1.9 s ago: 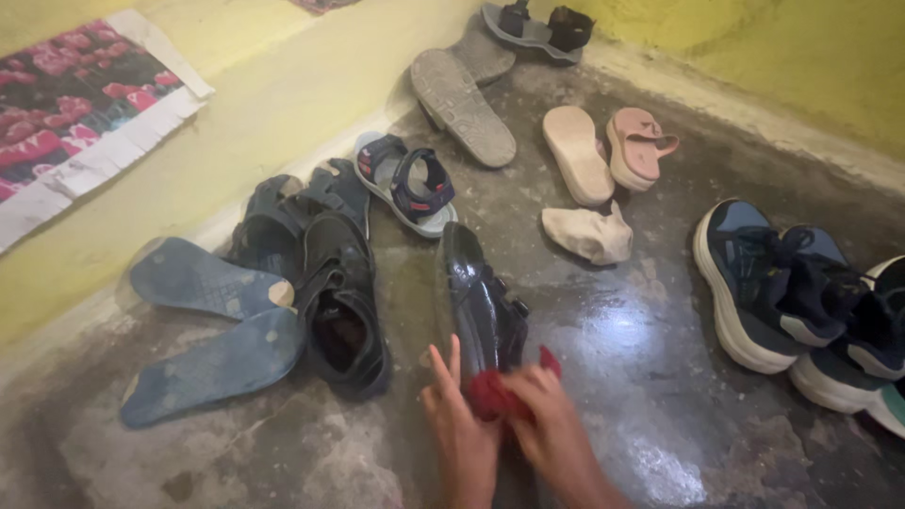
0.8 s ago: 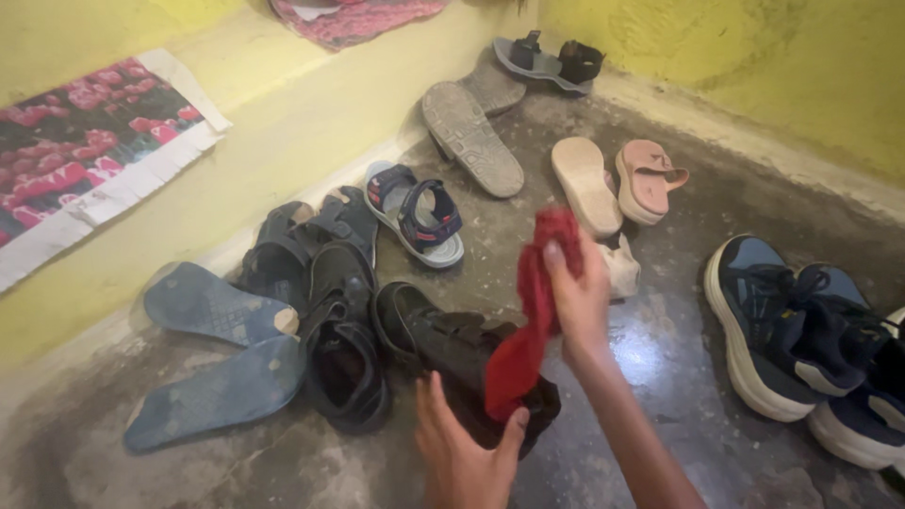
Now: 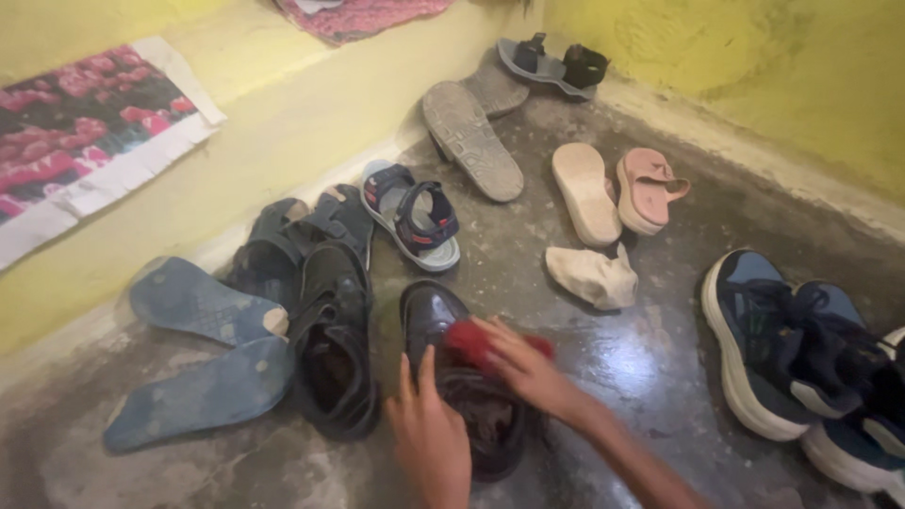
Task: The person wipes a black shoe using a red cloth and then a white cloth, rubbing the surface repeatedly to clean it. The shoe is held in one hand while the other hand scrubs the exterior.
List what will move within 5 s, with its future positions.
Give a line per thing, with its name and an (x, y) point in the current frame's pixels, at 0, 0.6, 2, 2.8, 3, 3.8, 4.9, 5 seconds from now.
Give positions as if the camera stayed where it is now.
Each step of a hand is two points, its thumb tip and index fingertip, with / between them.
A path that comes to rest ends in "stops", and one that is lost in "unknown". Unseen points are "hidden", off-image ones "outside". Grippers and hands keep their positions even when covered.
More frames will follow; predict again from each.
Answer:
black leather shoe: (461, 385) (468, 358) (454, 357) (442, 357) (437, 360) (457, 337) (440, 345) (436, 347)
red cloth: (481, 342) (471, 301) (494, 346) (483, 354) (465, 333) (497, 436) (544, 332) (578, 338)
left hand: (440, 409)/(427, 352) (432, 367)/(442, 314) (454, 424)/(440, 404) (453, 410)/(440, 398) (444, 415)/(432, 399) (474, 426)/(467, 419) (352, 374)/(429, 334) (333, 383)/(420, 326)
right hand: (489, 362)/(477, 335) (490, 311)/(487, 294) (497, 355)/(515, 334) (483, 360)/(500, 336) (468, 345)/(478, 320) (512, 411)/(520, 391) (610, 266)/(604, 249) (611, 297)/(602, 284)

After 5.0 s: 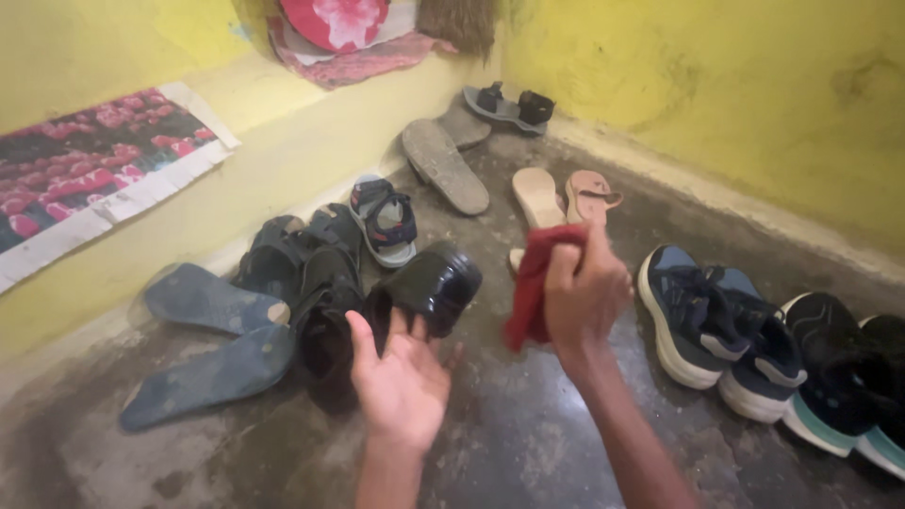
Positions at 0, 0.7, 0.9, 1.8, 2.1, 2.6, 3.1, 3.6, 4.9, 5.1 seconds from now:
black leather shoe: (428, 290) (434, 319) (431, 313) (436, 344) (409, 327) (408, 339) (419, 348) (418, 350) (441, 346) (434, 347)
red cloth: (536, 283) (488, 361) (526, 334) (509, 272) (432, 319) (429, 306) (412, 262) (424, 295) (412, 327) (419, 305)
left hand: (351, 312)/(415, 279) (385, 323)/(426, 306) (387, 337)/(413, 316) (409, 353)/(415, 381) (432, 368)/(432, 373) (427, 375)/(433, 380) (436, 377)/(432, 378) (435, 376)/(434, 383) (457, 379)/(429, 345) (464, 403)/(433, 345)
right hand: (558, 248)/(552, 242) (501, 349)/(505, 338) (564, 328)/(565, 317) (538, 240)/(544, 232) (441, 333)/(450, 304) (434, 327)/(439, 317) (418, 265)/(429, 260) (431, 308)/(438, 296) (432, 330)/(429, 313) (432, 294)/(426, 288)

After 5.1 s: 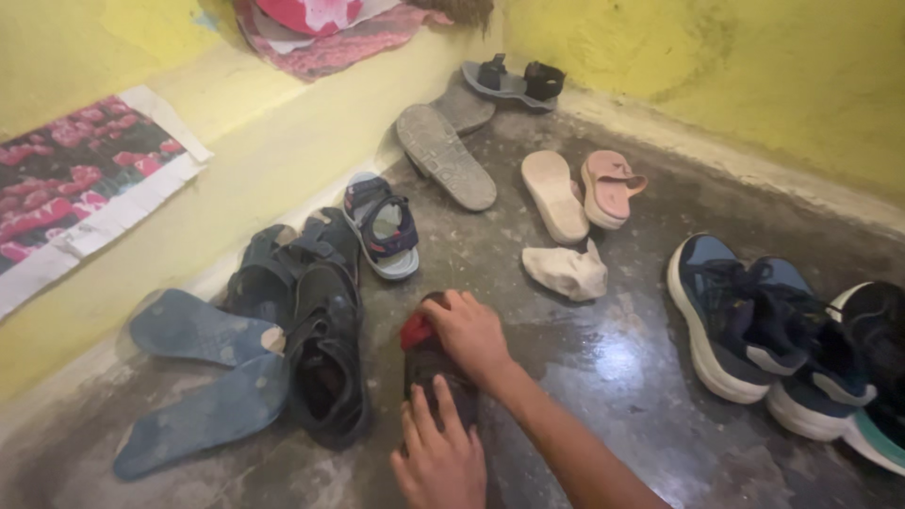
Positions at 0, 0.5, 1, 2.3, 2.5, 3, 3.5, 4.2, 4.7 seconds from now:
black leather shoe: (437, 373) (433, 371) (523, 389) (552, 379) (542, 348) (527, 350) (505, 332) (479, 385) (465, 362)
red cloth: (417, 329) (523, 371) (527, 355) (532, 296) (547, 362) (546, 344) (543, 385) (513, 348) (473, 311)
left hand: (472, 433)/(435, 373) (458, 404)/(381, 385) (534, 492)/(513, 414) (565, 497)/(530, 390) (572, 467)/(513, 372) (538, 405)/(531, 387) (490, 386)/(534, 374) (426, 403)/(400, 393) (496, 421)/(430, 357)
right hand: (431, 316)/(424, 309) (519, 331)/(516, 324) (535, 341)/(539, 313) (533, 289)/(537, 270) (549, 380)/(556, 354) (545, 337)/(557, 316) (576, 423)/(573, 403) (527, 380)/(524, 369) (489, 340)/(495, 317)

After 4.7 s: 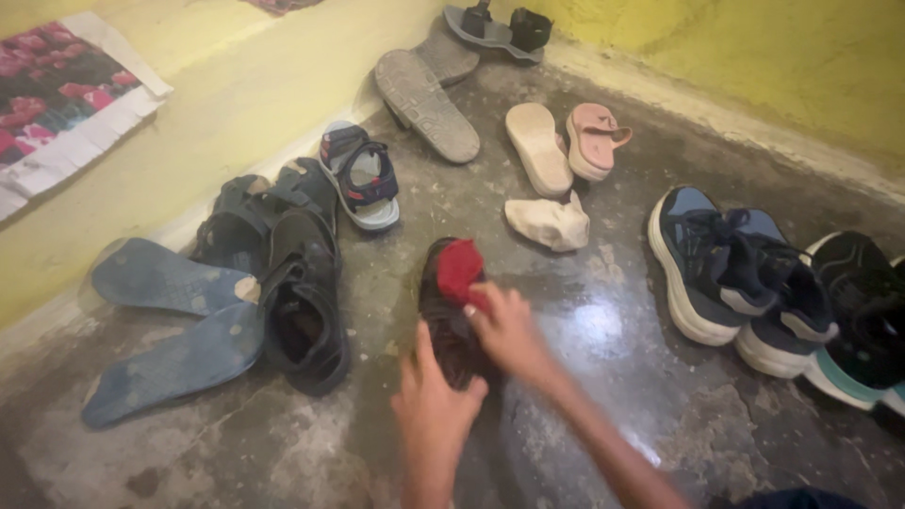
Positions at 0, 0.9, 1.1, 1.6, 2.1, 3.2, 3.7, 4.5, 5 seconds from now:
black leather shoe: (452, 322) (461, 332) (456, 319) (442, 320) (449, 335) (459, 320) (467, 318) (434, 311) (438, 321)
red cloth: (461, 271) (427, 275) (495, 253) (566, 299) stops
white cloth: (549, 222) (549, 222) (549, 222) (423, 294) (416, 285) (436, 252) (461, 225) (466, 327) (463, 353)
left hand: (483, 381)/(417, 317) (475, 391)/(430, 319) (469, 382)/(413, 322) (493, 388)/(464, 317) (495, 411)/(465, 343) (500, 381)/(467, 331) (500, 400)/(476, 348) (431, 384)/(414, 383) (457, 404)/(439, 384)
right hand: (477, 301)/(483, 279) (442, 283)/(439, 268) (508, 272)/(533, 253) (450, 294)/(441, 289) (428, 279)/(429, 265) (461, 261)/(456, 248) (467, 230)/(465, 223) (471, 336)/(473, 323) (459, 351)/(463, 344)

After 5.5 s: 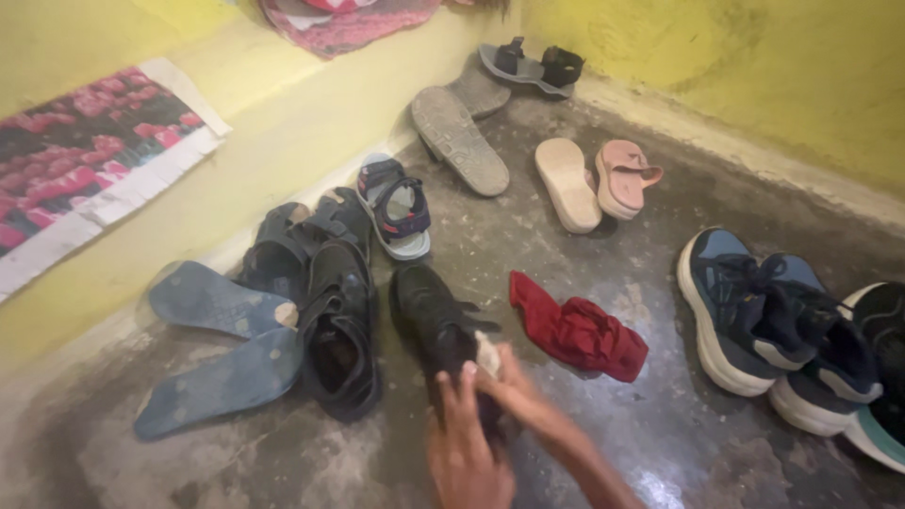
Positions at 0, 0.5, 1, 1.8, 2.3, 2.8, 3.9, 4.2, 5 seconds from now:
black leather shoe: (445, 342) (493, 353) (493, 297) (505, 330) (503, 336) (514, 337) (501, 286) (494, 335) (524, 340)
white cloth: (486, 355) (562, 419) (501, 327) (470, 236) (481, 247) (500, 270) (499, 304) (490, 250) (573, 282)
left hand: (500, 418)/(463, 373) (546, 449)/(480, 351) (524, 397)/(521, 353) (520, 397)/(521, 356) (541, 430)/(533, 355) (543, 424)/(532, 377) (534, 409)/(504, 347) (530, 411)/(507, 349) (576, 411)/(496, 323)
right hand: (488, 376)/(488, 361) (531, 385)/(519, 381) (511, 360)/(503, 314) (493, 254)/(489, 228) (496, 262)/(486, 228) (528, 290)/(517, 268) (523, 338)/(515, 316) (494, 270)/(502, 244) (571, 296)/(563, 270)

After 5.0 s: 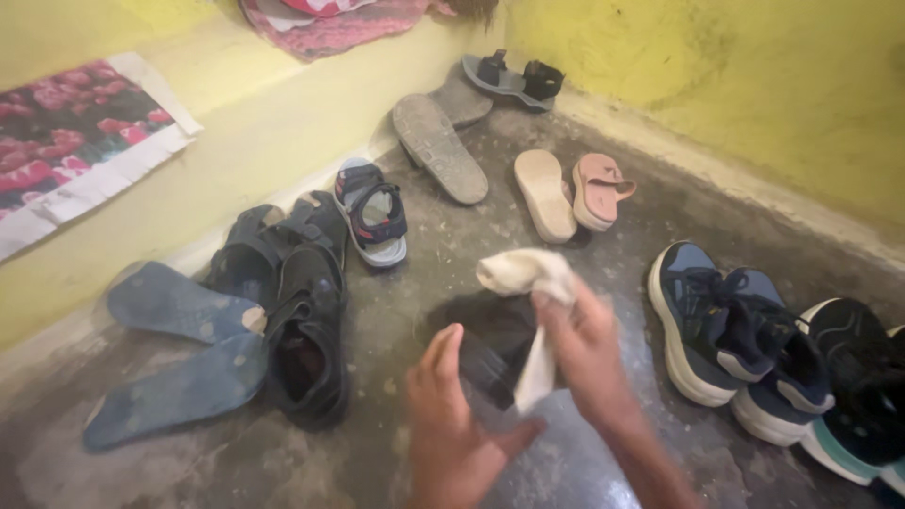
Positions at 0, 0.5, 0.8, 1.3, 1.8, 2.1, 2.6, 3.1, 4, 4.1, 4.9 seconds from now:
black leather shoe: (484, 346) (444, 388) (387, 365) (351, 370) (368, 342) (460, 354) (476, 347) (481, 347) (453, 316) (469, 330) (482, 334)
white cloth: (534, 290) (454, 346) (420, 337) (339, 309) (462, 382) (495, 267) (501, 357) (492, 367) (451, 342) (472, 330) (480, 317)
left hand: (532, 419)/(454, 329) (471, 380)/(418, 338) (430, 385)/(363, 333) (377, 361)/(304, 338) (363, 371)/(293, 343) (455, 410)/(389, 328) (462, 396)/(416, 342) (465, 419)/(420, 348) (509, 421)/(495, 389) (464, 394)/(442, 364) (482, 398)/(465, 350)
right hand: (532, 304)/(526, 278) (465, 405)/(450, 364) (428, 403)/(418, 355) (353, 369)/(333, 338) (484, 398)/(480, 390) (508, 285)/(503, 264) (514, 388)/(499, 354) (515, 398)/(497, 370) (458, 343)/(449, 318) (473, 337)/(468, 303) (495, 330)/(500, 306)

